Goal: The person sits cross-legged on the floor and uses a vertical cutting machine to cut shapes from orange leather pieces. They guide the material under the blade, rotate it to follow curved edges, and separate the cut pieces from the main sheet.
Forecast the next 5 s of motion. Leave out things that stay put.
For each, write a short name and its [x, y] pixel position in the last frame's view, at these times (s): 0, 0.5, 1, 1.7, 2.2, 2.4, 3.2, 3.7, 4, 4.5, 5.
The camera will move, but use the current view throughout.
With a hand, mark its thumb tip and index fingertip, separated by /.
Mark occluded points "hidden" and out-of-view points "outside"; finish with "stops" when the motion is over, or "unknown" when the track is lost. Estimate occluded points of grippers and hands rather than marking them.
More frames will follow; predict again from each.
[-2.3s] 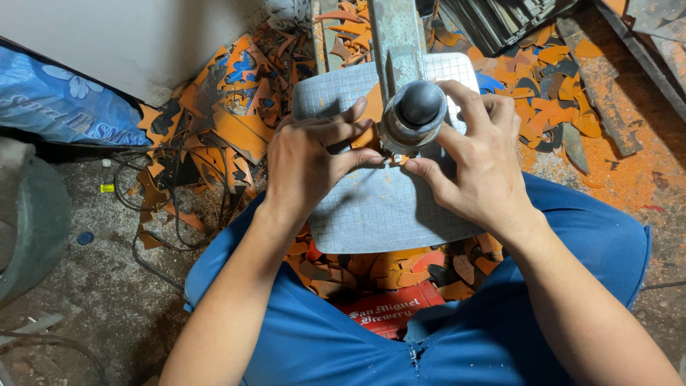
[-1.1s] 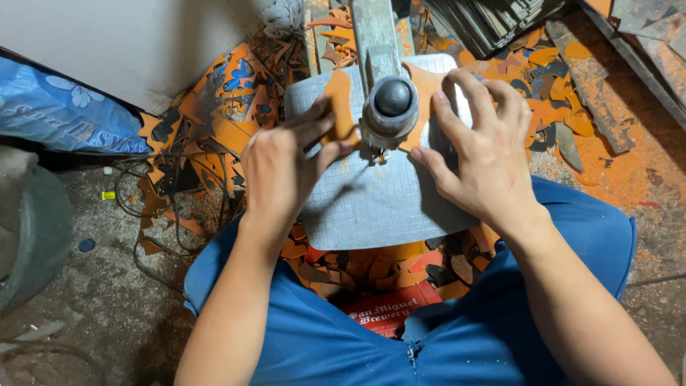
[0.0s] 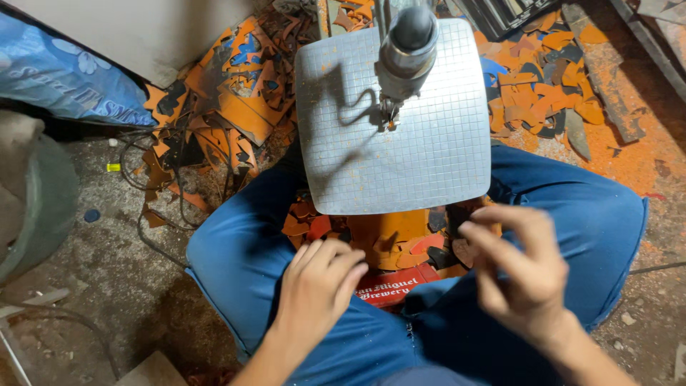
large orange leather sheet with scalloped edge: [388, 227] [399, 222] [446, 269] [433, 252] [418, 249] [408, 240] [399, 229] [415, 229] [398, 227] [390, 216] [381, 206]
left hand: [360, 271]/[358, 258] [373, 234]/[372, 228] [377, 311]/[390, 288] [389, 193]/[357, 144] [347, 240]/[335, 226] [340, 241]/[329, 230] [335, 226]/[318, 210] [350, 226]/[331, 205] [334, 224]/[315, 204] [339, 188]/[327, 150] [335, 165]/[335, 133]
right hand: [479, 246]/[469, 223] [493, 119]/[489, 108] [514, 173]/[484, 160] [504, 231]/[484, 216] [486, 211]/[465, 202] [475, 213]/[490, 187] [446, 219]/[446, 182] [465, 204]/[470, 167] [455, 206]/[464, 164] [443, 199]/[447, 157] [434, 205]/[441, 159]

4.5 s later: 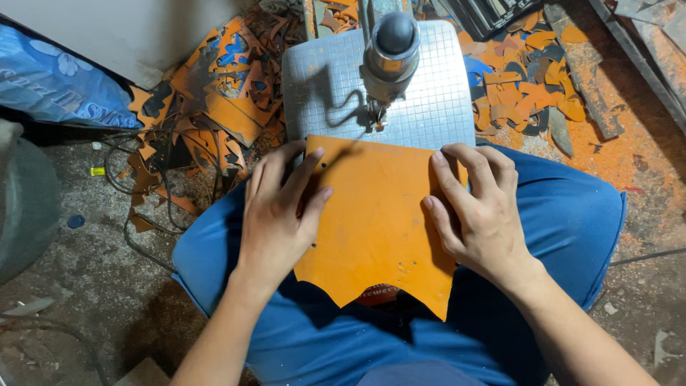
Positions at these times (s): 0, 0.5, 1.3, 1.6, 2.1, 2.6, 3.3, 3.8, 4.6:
large orange leather sheet with scalloped edge: [377, 220] [368, 210] [368, 209] [368, 214] [365, 209] [378, 219] [379, 219] [377, 218] [376, 192]
left hand: [326, 191]/[312, 152] [322, 168]/[320, 135] [341, 175]/[332, 133] [346, 169]/[346, 129] [342, 162]/[343, 125] [334, 194]/[304, 160] [332, 198]/[303, 177] [332, 194]/[303, 172] [335, 165]/[308, 140]
right hand: [431, 201]/[434, 159] [422, 208]/[428, 161] [419, 221]/[427, 171] [415, 226]/[421, 177] [428, 217]/[438, 171] [434, 184]/[416, 149] [433, 196]/[451, 134] [430, 184]/[438, 129] [436, 148]/[434, 122]

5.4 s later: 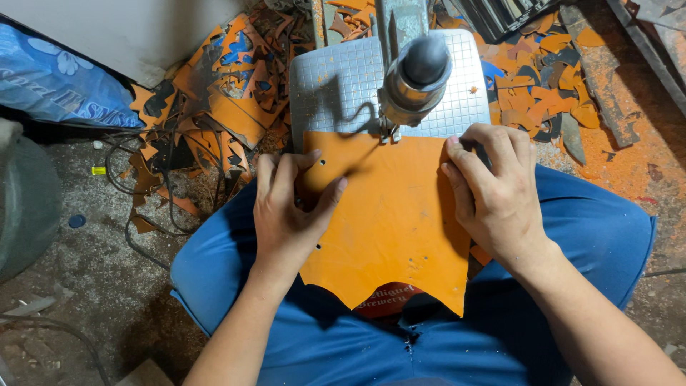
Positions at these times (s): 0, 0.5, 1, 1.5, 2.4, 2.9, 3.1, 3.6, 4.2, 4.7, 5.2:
large orange leather sheet with scalloped edge: [386, 214] [390, 214] [390, 211] [389, 208] [389, 203] [389, 202] [388, 200] [387, 198] [386, 196] stops
left hand: [342, 182]/[314, 157] [342, 172]/[321, 161] [343, 166]/[323, 158] [343, 160]/[323, 155] [345, 157]/[323, 151] [345, 156]/[324, 147] [345, 152]/[323, 145] [343, 150]/[323, 143] [343, 146]/[323, 139] [341, 143]/[322, 136] [341, 140]/[321, 131]
right hand: [451, 166]/[449, 144] [454, 161]/[450, 143] [452, 156]/[450, 138] [455, 155]/[449, 138] [456, 148]/[449, 133] [454, 146]/[451, 134] [454, 147]/[451, 135] [452, 141]/[451, 133] [452, 140]/[451, 132] stops

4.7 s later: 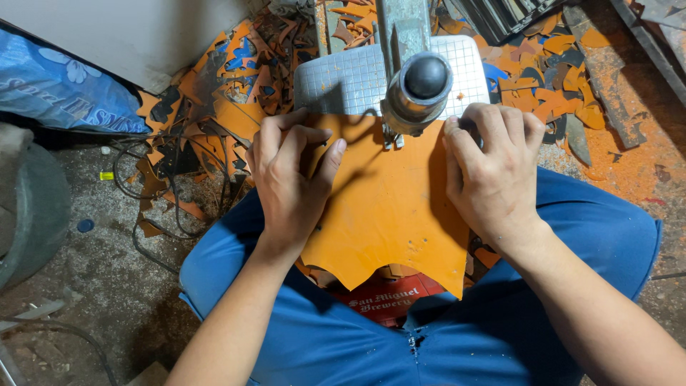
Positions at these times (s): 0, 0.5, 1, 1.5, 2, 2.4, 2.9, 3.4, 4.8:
large orange leather sheet with scalloped edge: [387, 195] [386, 193] [387, 191] [386, 188] [386, 187] [386, 186] [385, 186] [390, 186] [382, 180]
left hand: [342, 146]/[323, 139] [342, 143]/[322, 134] [342, 142]/[321, 129] [343, 137]/[318, 117] [342, 136]/[316, 116] [343, 135]/[317, 115] [342, 135]/[315, 115] [341, 134]/[315, 109] [340, 128]/[311, 106]
right hand: [452, 142]/[449, 130] [450, 139]/[450, 131] [450, 136]/[451, 132] [450, 135]/[450, 132] [450, 134]/[451, 129] [450, 136]/[449, 123] [461, 136]/[449, 120] [550, 115]/[537, 89] [425, 186]/[453, 116]

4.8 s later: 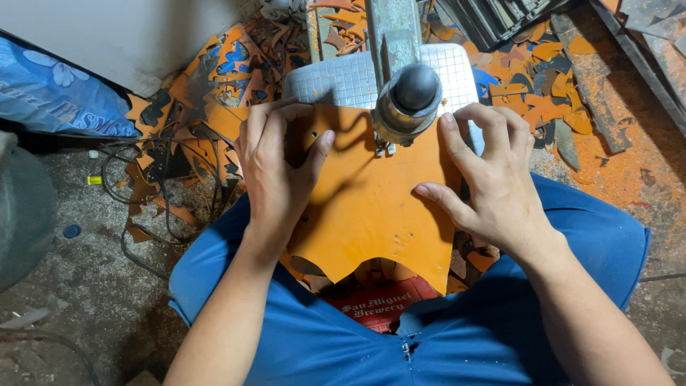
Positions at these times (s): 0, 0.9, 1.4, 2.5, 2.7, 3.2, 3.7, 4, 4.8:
left hand: [333, 134]/[303, 112] [333, 130]/[305, 107] [332, 124]/[304, 98] [330, 119]/[302, 91] [330, 117]/[303, 87] [328, 116]/[302, 86] [326, 119]/[299, 95] [324, 123]/[299, 105] [322, 131]/[300, 115]
right hand: [417, 192]/[444, 123] [414, 189]/[443, 124] [414, 187]/[445, 121] [413, 185]/[443, 121] [412, 185]/[440, 122] [411, 183]/[440, 119] [414, 179]/[439, 113] [416, 173]/[438, 107] [420, 163]/[437, 109]

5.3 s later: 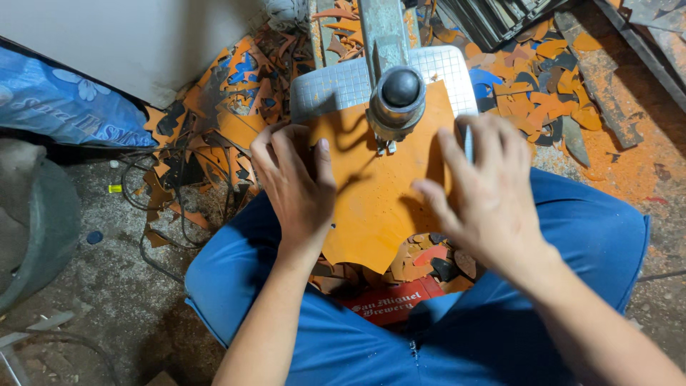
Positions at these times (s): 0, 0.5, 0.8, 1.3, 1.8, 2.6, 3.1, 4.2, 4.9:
large orange leather sheet with scalloped edge: [385, 174] [390, 172] [391, 172] [395, 170] [396, 165] [403, 160] [406, 157] [413, 148] [413, 144]
left hand: [324, 143]/[300, 131] [324, 150]/[304, 143] [326, 161]/[301, 156] [332, 167]/[305, 176] [337, 170]/[306, 189] [348, 174]/[323, 182] [380, 226]/[337, 168] [414, 232]/[345, 165] [416, 228]/[346, 163]
right hand: [417, 188]/[442, 129] [429, 184]/[440, 133] [438, 173]/[438, 124] [443, 153]/[432, 110] [447, 136]/[425, 98] [446, 119]/[424, 88] [447, 117]/[423, 88] [443, 101]/[422, 79] [442, 97]/[421, 70]

